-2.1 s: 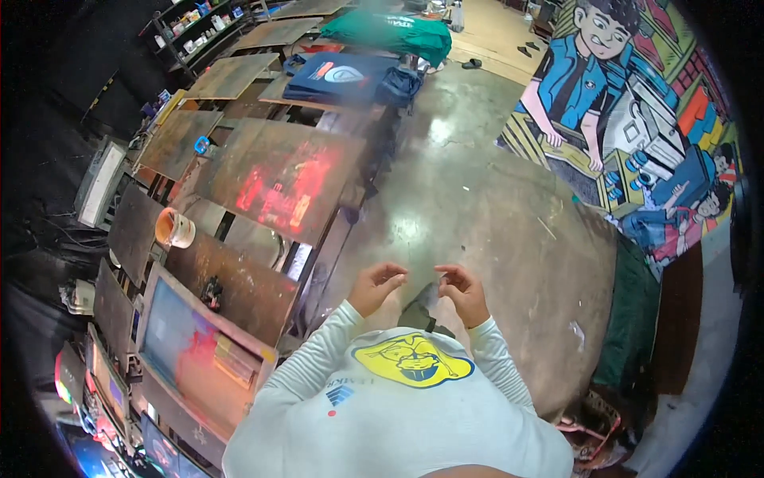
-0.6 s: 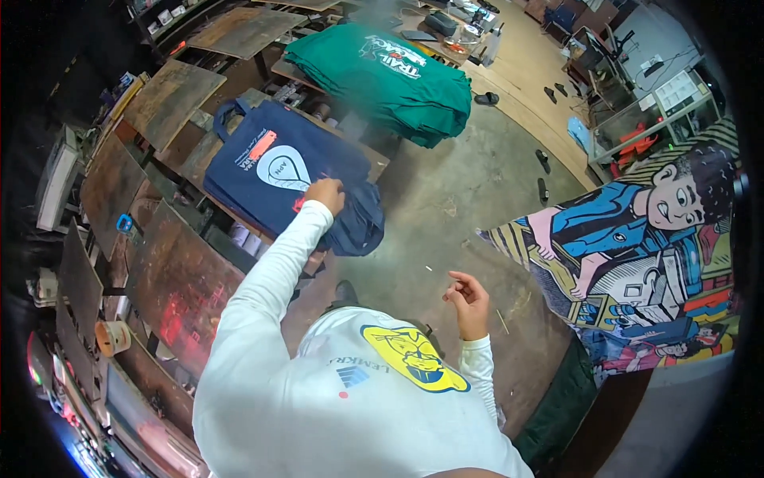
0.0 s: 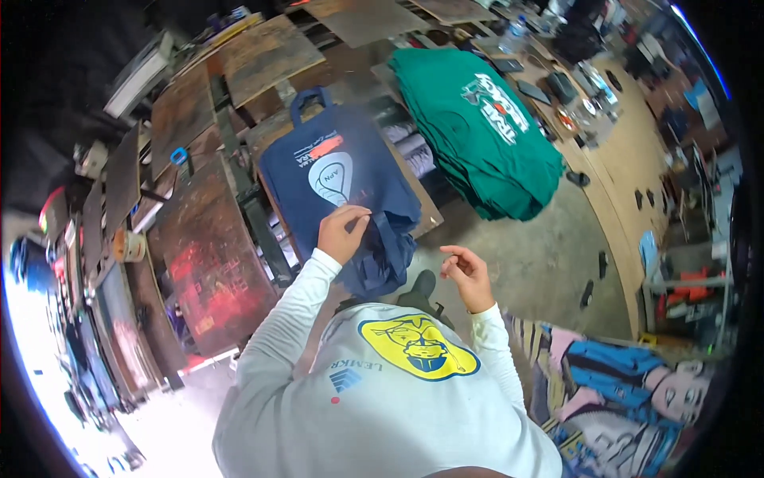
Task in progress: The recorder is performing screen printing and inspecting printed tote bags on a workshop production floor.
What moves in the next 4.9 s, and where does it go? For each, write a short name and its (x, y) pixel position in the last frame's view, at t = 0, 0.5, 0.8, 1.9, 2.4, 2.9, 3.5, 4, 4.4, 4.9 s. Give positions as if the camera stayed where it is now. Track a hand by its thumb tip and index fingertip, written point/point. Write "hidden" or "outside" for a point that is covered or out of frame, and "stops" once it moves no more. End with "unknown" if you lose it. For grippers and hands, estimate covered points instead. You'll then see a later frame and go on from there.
navy tote bag with white drop logo: (332, 179) (354, 179) (361, 191) (358, 338) (365, 327) (351, 397) outside outside outside outside
left hand: (366, 219)/(367, 213) (336, 250)/(313, 248) (326, 264)/(315, 262) (337, 349)/(338, 340) (347, 345)/(345, 345) (367, 380)/(366, 384) (366, 474)/(365, 459) (317, 475)/(317, 471) (261, 457)/(264, 456) (245, 461)/(245, 456)
right hand: (447, 266)/(443, 250) (429, 221)/(426, 220) (428, 208)/(427, 211) (447, 295)/(443, 298) (461, 272)/(461, 262) (410, 356)/(383, 369) (387, 459)/(389, 469) (327, 464)/(315, 469) (264, 459)/(254, 459) (234, 455)/(232, 460)

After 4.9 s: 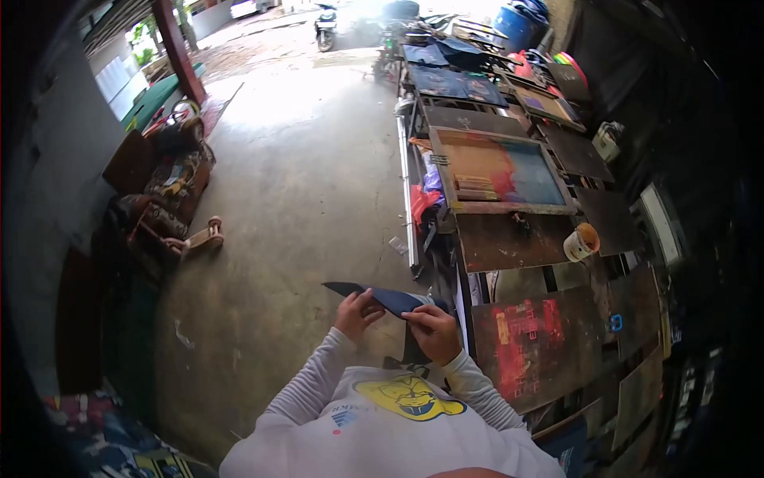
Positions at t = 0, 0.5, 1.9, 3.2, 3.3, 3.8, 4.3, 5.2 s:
navy tote bag with white drop logo: (382, 299) (356, 240) (332, 201) (499, 329) (516, 340) (538, 350) (505, 339) (609, 319)
left hand: (368, 292)/(373, 294) (338, 236)/(341, 236) (347, 186)/(353, 188) (420, 293)/(424, 296) (428, 319)/(431, 327) (480, 275)/(497, 294) (468, 285)/(477, 277) (605, 271)/(617, 262)
right hand: (412, 322)/(407, 316) (378, 269)/(373, 261) (363, 241)/(377, 222) (523, 352)/(526, 342) (539, 363)/(549, 348) (563, 400)/(573, 381) (526, 412)/(534, 398) (601, 364)/(613, 366)

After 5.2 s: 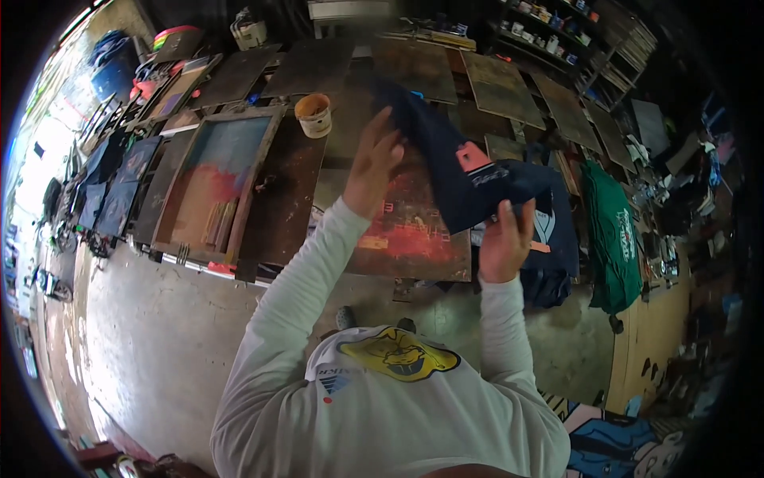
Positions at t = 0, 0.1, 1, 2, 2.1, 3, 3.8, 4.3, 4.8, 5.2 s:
navy tote bag with white drop logo: (460, 161) (427, 153) (385, 203) (407, 149) (430, 118) (416, 165) (405, 191) (396, 153) (397, 186) (398, 192)
left hand: (399, 148)/(393, 114) (378, 178)/(371, 154) (358, 235)/(364, 224) (366, 135)/(366, 130) (362, 114)/(360, 103) (369, 163)/(366, 157) (359, 221)/(354, 219) (346, 185)/(339, 186) (350, 227)/(343, 224) (352, 236)/(344, 236)
right hand: (510, 201)/(519, 182) (464, 206)/(472, 190) (422, 237)/(430, 230) (486, 147)/(481, 130) (503, 124)/(498, 97) (458, 179)/(458, 167) (448, 229)/(449, 215) (447, 191)/(452, 175) (439, 229)/(444, 221) (442, 239)/(448, 234)

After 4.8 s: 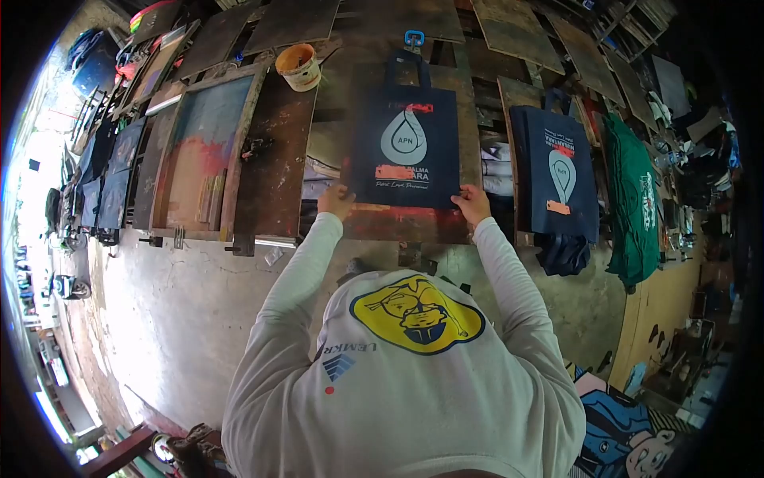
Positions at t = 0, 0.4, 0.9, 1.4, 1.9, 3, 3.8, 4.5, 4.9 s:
left hand: (354, 196)/(346, 192) (356, 207)/(348, 207) (355, 215)/(345, 212) (355, 215)/(346, 213) (358, 217)/(349, 213) (387, 199)/(371, 167) (395, 129)/(395, 102) (421, 120)/(437, 100) (433, 126)/(446, 95)
right hand: (452, 198)/(458, 188) (455, 209)/(461, 203) (456, 213)/(464, 204) (455, 215)/(462, 208) (459, 215)/(464, 210) (412, 210)/(433, 173) (408, 205)/(431, 170) (407, 203)/(429, 167) (412, 198)/(431, 165)

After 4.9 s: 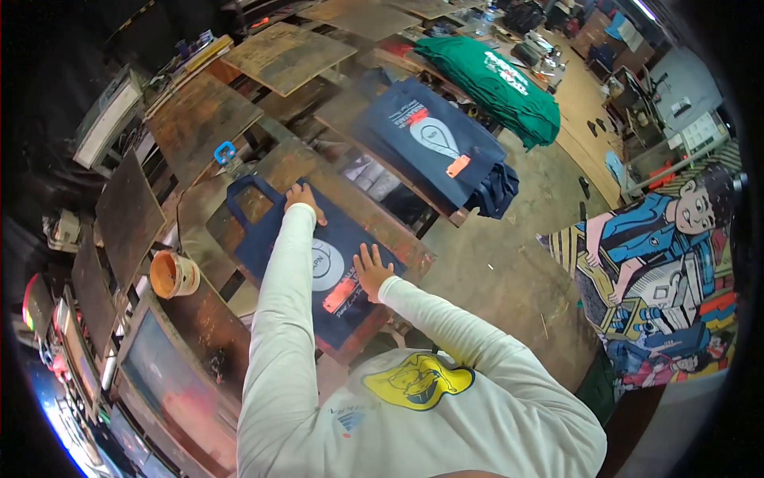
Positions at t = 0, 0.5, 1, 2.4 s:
left hand: (322, 223)/(303, 185) (320, 281)/(308, 269) (310, 262)/(277, 246) (334, 281)/(310, 274)
right hand: (372, 293)/(356, 256) (362, 293)/(354, 262) (376, 302)/(361, 259) (338, 236)/(315, 206)

